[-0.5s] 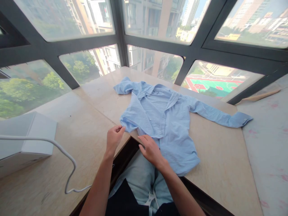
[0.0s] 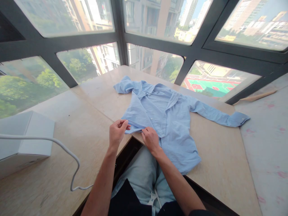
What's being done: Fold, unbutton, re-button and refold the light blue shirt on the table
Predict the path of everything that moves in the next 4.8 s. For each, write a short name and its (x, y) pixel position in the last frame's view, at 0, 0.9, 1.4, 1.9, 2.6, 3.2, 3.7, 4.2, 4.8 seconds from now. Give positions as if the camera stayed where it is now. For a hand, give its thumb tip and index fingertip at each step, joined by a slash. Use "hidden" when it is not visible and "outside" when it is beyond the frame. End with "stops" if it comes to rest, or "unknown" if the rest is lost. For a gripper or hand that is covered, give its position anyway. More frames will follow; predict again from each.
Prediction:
light blue shirt: (161, 116) (160, 117) (160, 118) (159, 117) (155, 115) (155, 114) (157, 115) (160, 117) (159, 118)
left hand: (128, 121)/(128, 122) (139, 139)/(141, 142) (144, 136)/(142, 139) (146, 140)/(145, 145) (137, 149)/(137, 159) (150, 151)/(149, 153) (154, 146)/(153, 154) (150, 150)/(147, 157) (156, 158)/(153, 161)
right hand: (142, 133)/(142, 133) (149, 137)/(147, 134) (175, 155)/(171, 146) (172, 123)/(167, 115) (173, 100)/(170, 101) (181, 116)/(175, 108) (187, 157)/(182, 147) (199, 153)/(196, 152) (191, 168)/(190, 160)

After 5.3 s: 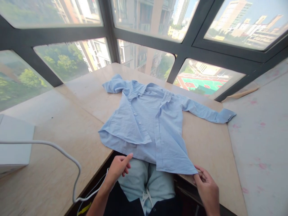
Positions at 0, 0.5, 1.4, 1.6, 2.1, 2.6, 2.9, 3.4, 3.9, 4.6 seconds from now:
left hand: (133, 153)/(130, 167) (109, 132)/(115, 126) (132, 106)/(127, 104) (131, 108)/(124, 106) (130, 111)/(132, 113) (137, 142)/(137, 135) (132, 149)/(137, 146) (127, 169)/(128, 170) (145, 140)/(147, 135) (156, 125)/(156, 121)
right hand: (193, 170)/(193, 166) (178, 165)/(171, 153) (166, 141)/(164, 138) (163, 132)/(161, 129) (159, 128)/(156, 126) (148, 111)/(146, 109) (143, 98)/(143, 99) (154, 86)/(154, 88) (166, 99)/(160, 96) (168, 92)/(166, 92)

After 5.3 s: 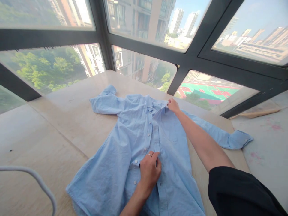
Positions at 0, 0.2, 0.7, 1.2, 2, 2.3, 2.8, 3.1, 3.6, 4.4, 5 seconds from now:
left hand: (155, 159)/(160, 154) (161, 143)/(159, 137) (170, 99)/(163, 98) (154, 98)/(153, 96) (161, 128)/(162, 123) (152, 169)/(154, 159) (133, 198)/(131, 183) (139, 193)/(133, 178) (138, 182)/(136, 180) (138, 182)/(138, 186) (147, 179)/(147, 185)
right hand: (168, 105)/(167, 100) (165, 108)/(163, 106) (168, 109)/(166, 108) (178, 104)/(176, 104) (162, 114)/(161, 109) (158, 139)/(154, 130) (164, 191)/(158, 182) (160, 202)/(160, 191) (162, 192)/(163, 187) (165, 181)/(163, 184) (152, 188)/(149, 187)

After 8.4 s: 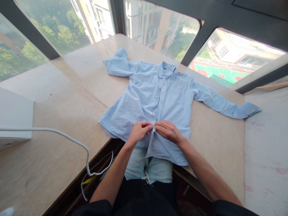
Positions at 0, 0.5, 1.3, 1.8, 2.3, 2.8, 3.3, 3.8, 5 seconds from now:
right hand: (156, 129)/(153, 129) (155, 129)/(153, 130) (154, 128)/(152, 128) (154, 127)/(151, 127) (154, 127)/(151, 127) (155, 126)/(152, 123) (156, 127)/(151, 122) (157, 127)/(156, 125) (152, 127)/(153, 131)

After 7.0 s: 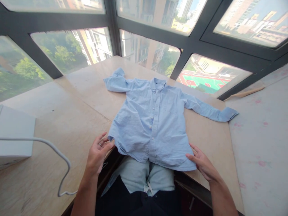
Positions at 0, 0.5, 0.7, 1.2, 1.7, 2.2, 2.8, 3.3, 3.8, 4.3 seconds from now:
right hand: (187, 152)/(187, 142) (192, 151)/(191, 147) (194, 157)/(192, 148) (193, 164)/(189, 158) (199, 165)/(196, 158) (196, 162)/(195, 157) (197, 164)/(191, 148) (161, 125)/(153, 122) (156, 124)/(153, 126) (157, 125)/(155, 126)

